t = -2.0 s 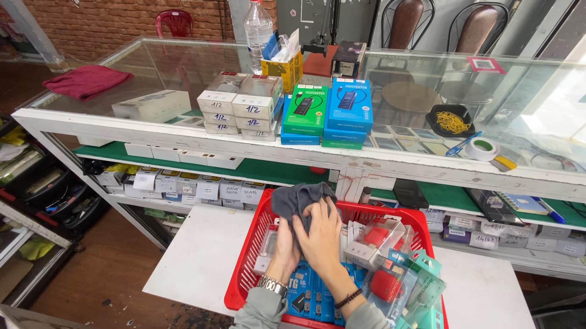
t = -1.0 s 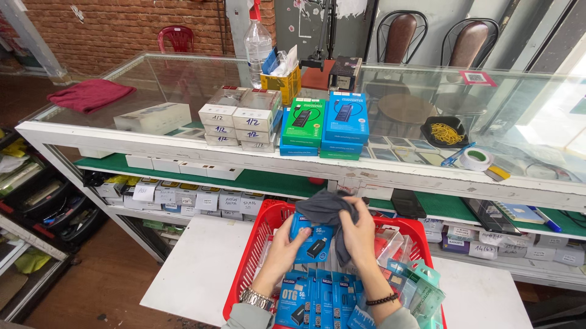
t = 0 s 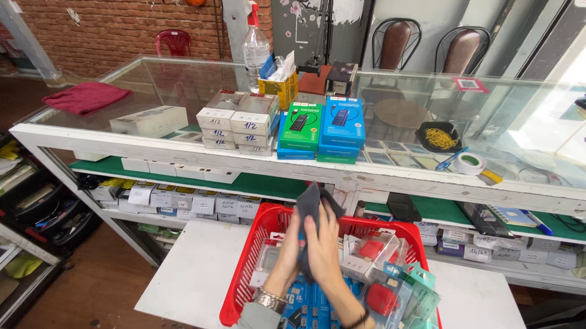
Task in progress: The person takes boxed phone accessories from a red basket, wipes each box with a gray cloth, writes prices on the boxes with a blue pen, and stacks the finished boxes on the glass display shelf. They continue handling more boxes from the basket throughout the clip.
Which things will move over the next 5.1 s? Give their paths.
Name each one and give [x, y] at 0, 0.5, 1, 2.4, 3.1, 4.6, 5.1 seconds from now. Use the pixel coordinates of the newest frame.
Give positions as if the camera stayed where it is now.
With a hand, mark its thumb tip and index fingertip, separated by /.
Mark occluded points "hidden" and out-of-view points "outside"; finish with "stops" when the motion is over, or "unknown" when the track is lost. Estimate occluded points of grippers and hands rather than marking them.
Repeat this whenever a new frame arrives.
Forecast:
gray cloth: [314, 208] [325, 206] [315, 200] [337, 235] [337, 235] [319, 245] [315, 243]
blue OTG adapter box: [301, 238] [303, 226] [299, 230] [339, 201] [367, 199] [397, 140] [386, 149]
left hand: [294, 212]/[303, 202] [279, 215]/[296, 214] [305, 224]/[312, 213] [329, 212]/[316, 189] [354, 206]/[343, 184] [325, 264]/[308, 253] [338, 285]/[323, 271]
right hand: [310, 217]/[320, 198] [322, 204]/[319, 196] [316, 211]/[316, 198] [381, 185]/[367, 194] [392, 148]/[397, 149] [405, 136]/[423, 132] [355, 160]/[365, 147]

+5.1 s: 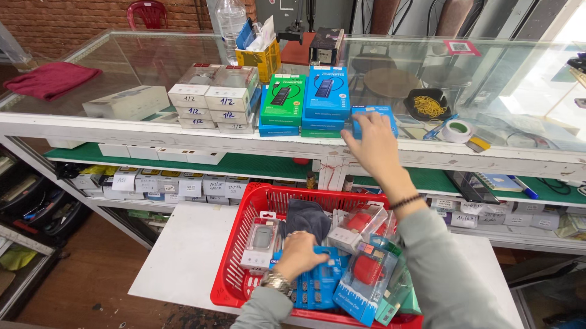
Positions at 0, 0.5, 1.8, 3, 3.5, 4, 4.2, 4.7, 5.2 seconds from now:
gray cloth: [307, 219] [302, 221] [301, 187] hidden hidden [298, 224] [296, 221] [292, 216] [289, 191]
blue OTG adapter box: [320, 262] [261, 213] [296, 213] [289, 208] [377, 130] [370, 114] stops
blue OTG adapter box: hidden hidden hidden hidden hidden [317, 277] [316, 274] [293, 263] [290, 239]
left hand: [331, 257]/[315, 246] [235, 195]/[249, 195] [304, 221]/[302, 206] [251, 195]/[286, 183] [308, 179]/[314, 166] [309, 209]/[306, 213] [323, 259]/[295, 245] [294, 256]/[284, 233] [263, 197]/[283, 190]
right hand: [342, 134]/[353, 120] [302, 243]/[301, 217] [311, 191]/[315, 172] [325, 195]/[322, 188] [410, 144]/[414, 122] [373, 127]/[375, 121] [306, 204]/[305, 190] [294, 208]/[298, 197] [276, 235]/[274, 215]

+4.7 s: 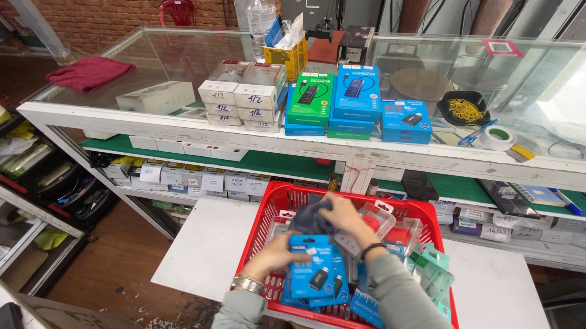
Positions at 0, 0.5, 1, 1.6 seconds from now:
gray cloth: [311, 218] [311, 192] [343, 186] [318, 178]
blue OTG adapter box: [310, 265] [309, 240] [307, 213] [310, 219]
left hand: [311, 258]/[302, 233] [283, 197]/[303, 191] [303, 210]/[302, 200] [315, 217]/[312, 209]
right hand: [313, 209]/[318, 198] [295, 236]/[295, 216] [347, 187]/[354, 172] [328, 182]/[336, 160]

